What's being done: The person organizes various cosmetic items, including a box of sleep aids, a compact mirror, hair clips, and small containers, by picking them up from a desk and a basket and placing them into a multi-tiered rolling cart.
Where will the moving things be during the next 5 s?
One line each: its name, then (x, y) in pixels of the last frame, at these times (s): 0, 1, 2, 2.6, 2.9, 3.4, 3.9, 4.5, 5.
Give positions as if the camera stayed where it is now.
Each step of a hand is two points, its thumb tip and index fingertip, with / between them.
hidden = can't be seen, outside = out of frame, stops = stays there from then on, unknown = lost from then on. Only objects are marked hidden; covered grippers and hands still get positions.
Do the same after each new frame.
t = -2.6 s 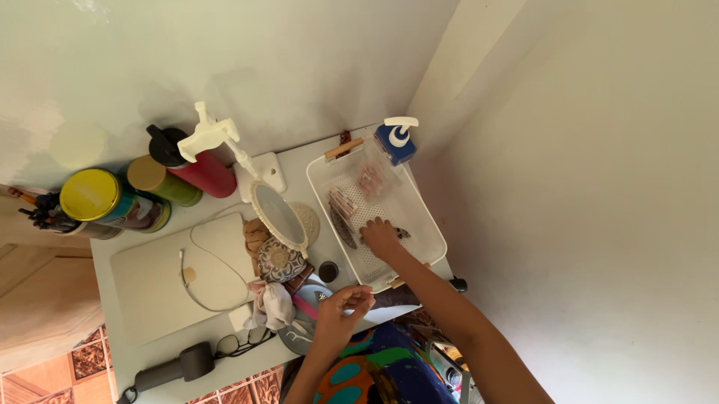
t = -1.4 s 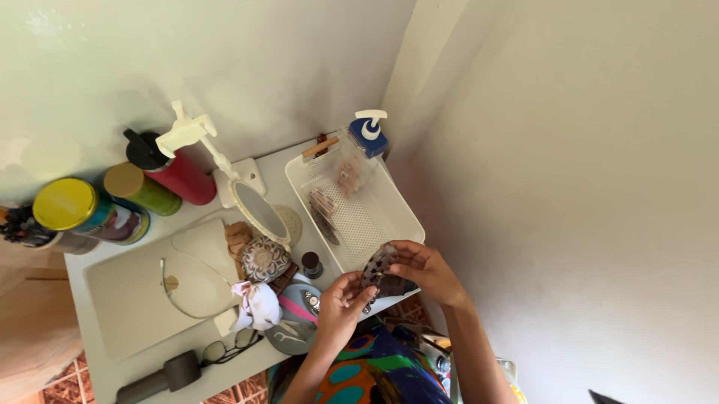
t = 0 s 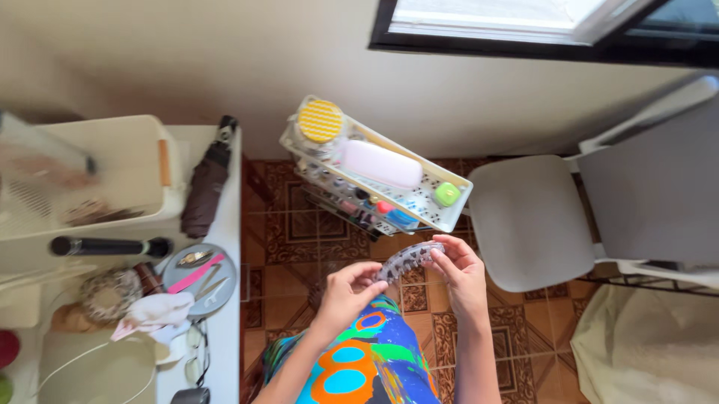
gray translucent patterned hair clip: (409, 258) (491, 230) (458, 152) (465, 131) (427, 157) hidden hidden hidden hidden
left hand: (382, 284)/(380, 266) (462, 235)/(455, 222) (433, 153)/(423, 144) (445, 129)/(431, 121) (432, 148)/(421, 144) (446, 171)/(437, 169) (445, 170)/(435, 169) (437, 172)/(430, 169) (447, 215)/(437, 210)
right hand: (435, 251)/(435, 237) (528, 235)/(521, 229) (490, 164)/(478, 149) (490, 137)/(474, 136) (447, 162)/(439, 161) (403, 203)/(403, 197) (396, 197)/(397, 197) (405, 183)/(406, 184) (467, 158)/(465, 160)

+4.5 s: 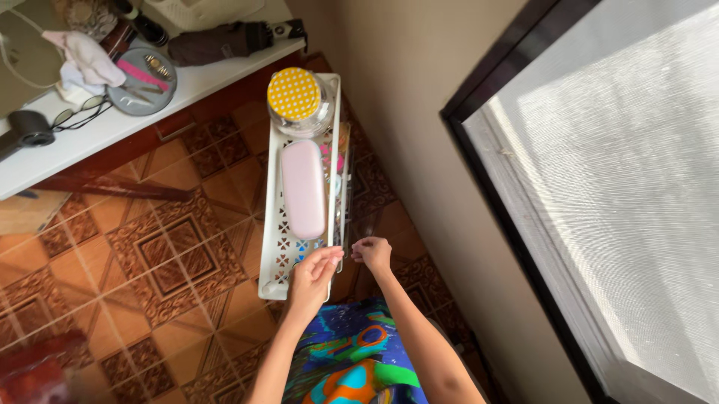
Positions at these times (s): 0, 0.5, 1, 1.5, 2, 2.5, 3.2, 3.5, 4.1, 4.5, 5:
leopard-print banana hair clip: hidden hidden hidden hidden outside (183, 40) outside outside (2, 187) (97, 333) outside
left hand: (335, 259)/(341, 251) (248, 277)/(256, 266) (14, 322)/(27, 300) outside (62, 95)/(79, 89) (106, 63)/(122, 64) (90, 53)/(104, 49) (64, 76)/(84, 74) (2, 219)/(33, 201) (96, 350)/(108, 344) outside
right hand: (355, 245)/(355, 247) (324, 272)/(324, 272) (156, 282)/(162, 278) (93, 177)/(100, 171) (153, 37)/(163, 35) (204, 71)/(211, 60) (185, 6)/(194, 10) (170, 32)/(176, 34) (86, 241)/(95, 231) (139, 363)/(149, 349) outside

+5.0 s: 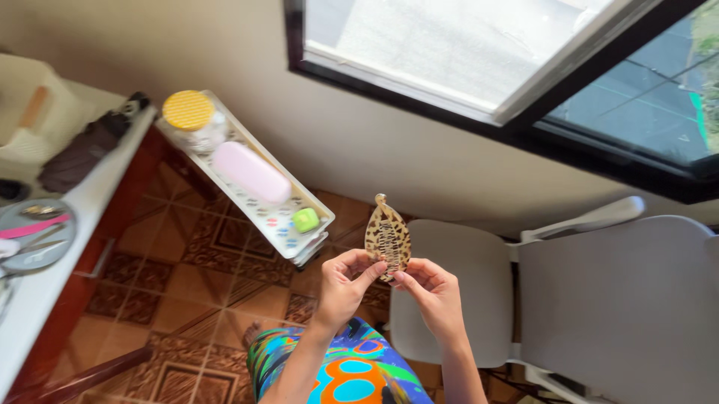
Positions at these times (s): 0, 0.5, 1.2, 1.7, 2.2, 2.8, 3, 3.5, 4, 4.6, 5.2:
leopard-print banana hair clip: (388, 239) (402, 176) (378, 109) (354, 101) (339, 120) (282, 143) hidden hidden hidden hidden hidden
left hand: (383, 265)/(383, 260) (396, 202)/(394, 201) (374, 138)/(371, 138) (360, 128)/(349, 128) (347, 137)/(337, 141) (333, 165)/(319, 168) (340, 168)/(332, 169) (325, 170)/(320, 179) (324, 172)/(320, 177) (323, 180)/(317, 184) (345, 228)/(339, 231)
right hand: (400, 274)/(397, 264) (438, 202)/(434, 197) (381, 96)/(370, 87) (343, 77)/(327, 76) (321, 104)/(318, 109) (276, 141)/(272, 145) (272, 150)/(259, 153) (271, 162)/(261, 162) (272, 156)/(268, 160) (310, 113)/(299, 112) (325, 99)/(313, 105)

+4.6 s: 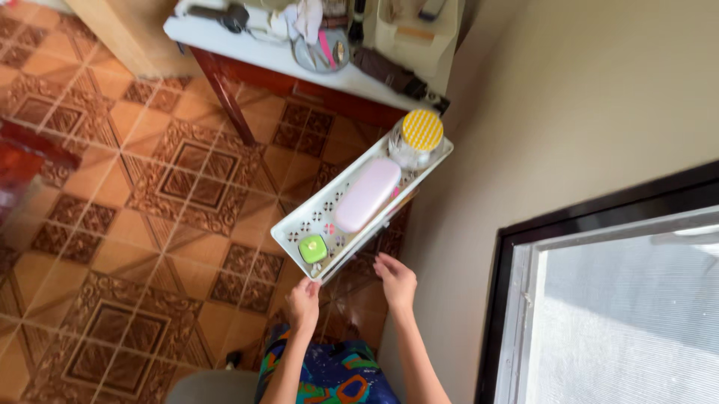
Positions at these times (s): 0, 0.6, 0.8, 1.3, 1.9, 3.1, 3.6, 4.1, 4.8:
amber tortoiseshell hair clip: hidden hidden hidden hidden hidden outside (404, 65) (405, 46) outside
left hand: (318, 282)/(316, 277) (234, 289)/(238, 286) (155, 253)/(172, 259) (147, 103)/(174, 121) outside outside outside stops
right hand: (380, 265)/(382, 254) (294, 238)/(293, 229) (234, 201)/(232, 194) (233, 101)/(236, 96) outside outside (406, 57)/(416, 64) (409, 36)/(413, 49) outside

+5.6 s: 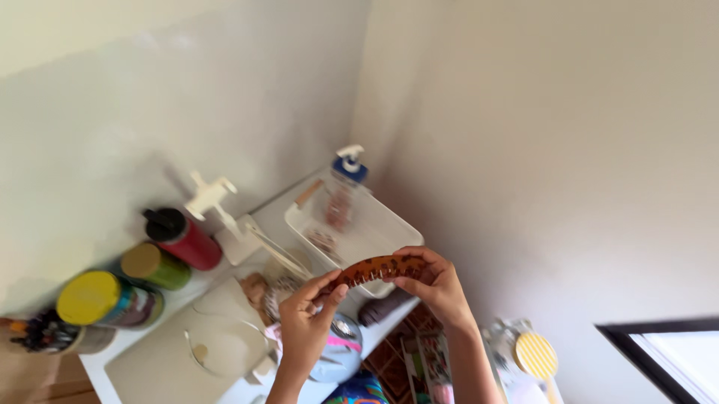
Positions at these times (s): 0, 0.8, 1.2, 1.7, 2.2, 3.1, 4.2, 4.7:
amber tortoiseshell hair clip: (380, 269) outside outside outside outside outside (636, 402) (539, 355)
left hand: (343, 288)/(339, 269) outside outside outside outside outside outside outside
right hand: (397, 281)/(396, 254) outside outside outside outside outside outside/(629, 355) (544, 346)/(528, 327)

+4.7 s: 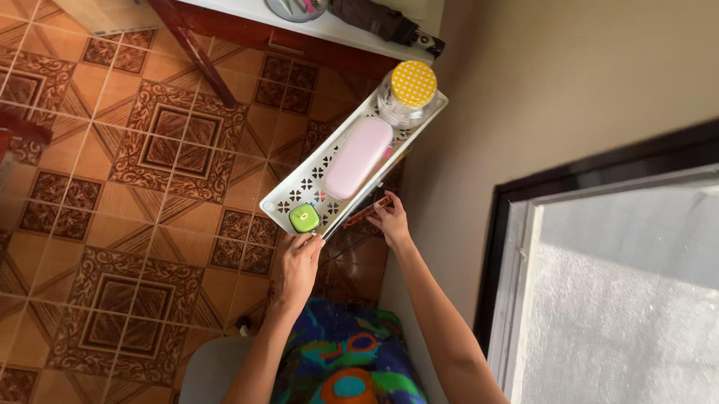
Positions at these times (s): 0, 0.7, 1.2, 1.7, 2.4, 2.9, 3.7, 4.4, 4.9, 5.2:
small green square container: (303, 218) (303, 218) (303, 218) (303, 218) (303, 218) (312, 214) (328, 205) (312, 213) (341, 205) (329, 203)
left hand: (321, 243)/(319, 235) (341, 243)/(339, 235) (335, 244)/(334, 235) (330, 244)/(329, 236) (327, 246)/(325, 239) (327, 248)/(326, 243) (326, 255)/(323, 251) (294, 243)/(287, 222) (257, 200)/(263, 186) (277, 201)/(288, 192)
right hand: (376, 204)/(384, 191) (355, 204)/(360, 195) (356, 204)/(358, 206) (363, 213)/(360, 202) (373, 202)/(371, 200) (310, 237)/(300, 229) (315, 235)/(313, 226) (284, 232)/(284, 223) (316, 203)/(319, 198) (307, 193)/(311, 188)

